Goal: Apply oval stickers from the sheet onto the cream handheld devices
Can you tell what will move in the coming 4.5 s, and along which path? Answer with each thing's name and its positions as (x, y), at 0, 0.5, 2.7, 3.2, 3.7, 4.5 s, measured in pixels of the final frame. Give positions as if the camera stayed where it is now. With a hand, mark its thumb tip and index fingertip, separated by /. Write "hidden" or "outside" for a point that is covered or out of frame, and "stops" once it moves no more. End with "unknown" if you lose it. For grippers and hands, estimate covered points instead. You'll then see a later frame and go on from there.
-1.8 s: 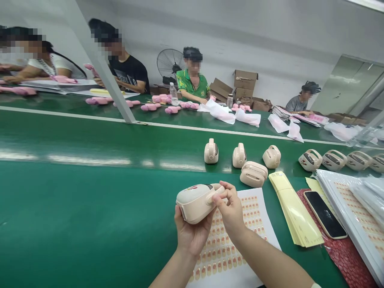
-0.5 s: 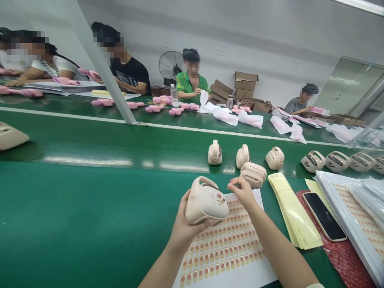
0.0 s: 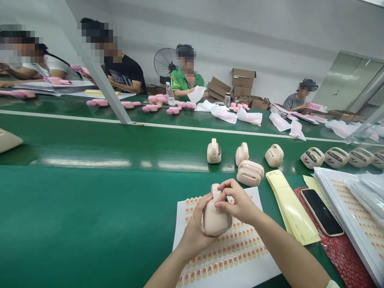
cream handheld device: (216, 213) (214, 213) (233, 152) stops
cream handheld device: (242, 154) (242, 154) (277, 149) (214, 211) (206, 213) (215, 211)
right hand: (214, 206)/(217, 208) (216, 208)/(214, 208) (283, 151)/(280, 149) (214, 202)/(213, 198) (276, 168)/(277, 169) (238, 201)/(242, 203)

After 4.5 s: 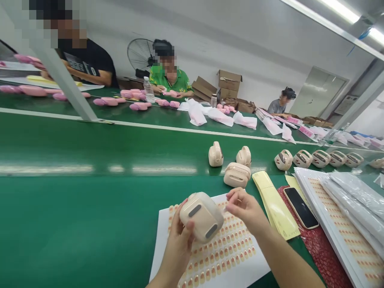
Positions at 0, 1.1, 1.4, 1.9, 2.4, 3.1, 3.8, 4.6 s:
cream handheld device: (202, 217) (195, 216) (191, 216) (167, 208) (171, 209) (176, 209) (187, 207) (209, 225)
left hand: (191, 214)/(188, 200) (175, 209)/(189, 199) (181, 214)/(180, 200) (138, 213)/(161, 190) (148, 214)/(169, 189) (154, 214)/(173, 189) (193, 222)/(169, 193) (216, 242)/(200, 207)
right hand: (225, 204)/(230, 206) (261, 168)/(260, 172) (258, 173)/(260, 176) (209, 195)/(206, 191) (197, 200)/(202, 203) (191, 203)/(195, 203) (210, 183)/(212, 187) (209, 215)/(214, 220)

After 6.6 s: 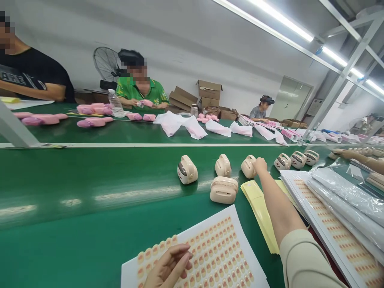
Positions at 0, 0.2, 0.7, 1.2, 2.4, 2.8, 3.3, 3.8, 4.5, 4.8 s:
cream handheld device: (249, 166) (249, 157) (172, 262) (184, 265) (176, 251) (174, 253) (153, 255) (95, 269) (137, 257) (134, 260)
right hand: (252, 160)/(255, 159) (256, 160)/(256, 156) (199, 239)/(203, 238) (251, 183)/(250, 182) (187, 243)/(194, 243) (187, 247)/(192, 249) (233, 213)/(235, 217) (181, 236)/(176, 227) (160, 238)/(168, 241) (164, 235)/(169, 242)

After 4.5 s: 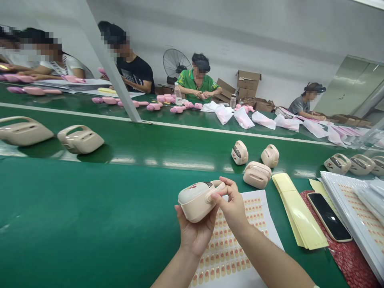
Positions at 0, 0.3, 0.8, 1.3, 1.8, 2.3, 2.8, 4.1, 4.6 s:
cream handheld device: (199, 201) (198, 202) (202, 202) (202, 204) (182, 198) (218, 206) (229, 214) stops
left hand: (178, 204)/(197, 183) (180, 204)/(195, 185) (184, 205)/(203, 185) (187, 208)/(207, 187) (164, 204)/(186, 181) (227, 226)/(204, 191) (230, 228)/(224, 198) stops
right hand: (210, 195)/(215, 199) (211, 195)/(215, 201) (204, 205)/(221, 177) (212, 192)/(212, 193) (211, 206)/(210, 197) (238, 182)/(239, 184) (227, 207)/(231, 206) (232, 206)/(235, 209) (234, 209)/(229, 210)

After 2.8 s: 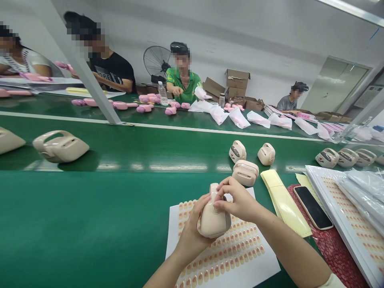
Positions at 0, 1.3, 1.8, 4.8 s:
cream handheld device: (215, 214) (216, 216) (215, 216) (193, 183)
left hand: (218, 228)/(211, 198) (217, 232)/(214, 201) (217, 231)/(211, 201) (225, 248)/(232, 237)
right hand: (213, 207)/(217, 206) (218, 206)/(221, 208) (220, 208)/(215, 210) (230, 204)/(233, 187)

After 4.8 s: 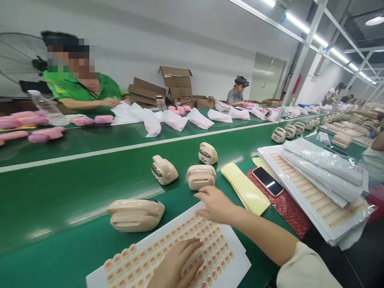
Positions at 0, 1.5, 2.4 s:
yellow label backing sheet: (244, 188) (250, 205) (366, 232)
left hand: (200, 261)/(206, 246) (250, 212)/(249, 199) (307, 191)/(313, 179)
right hand: (196, 214)/(194, 195) (311, 247)/(285, 225) outside/(377, 259)

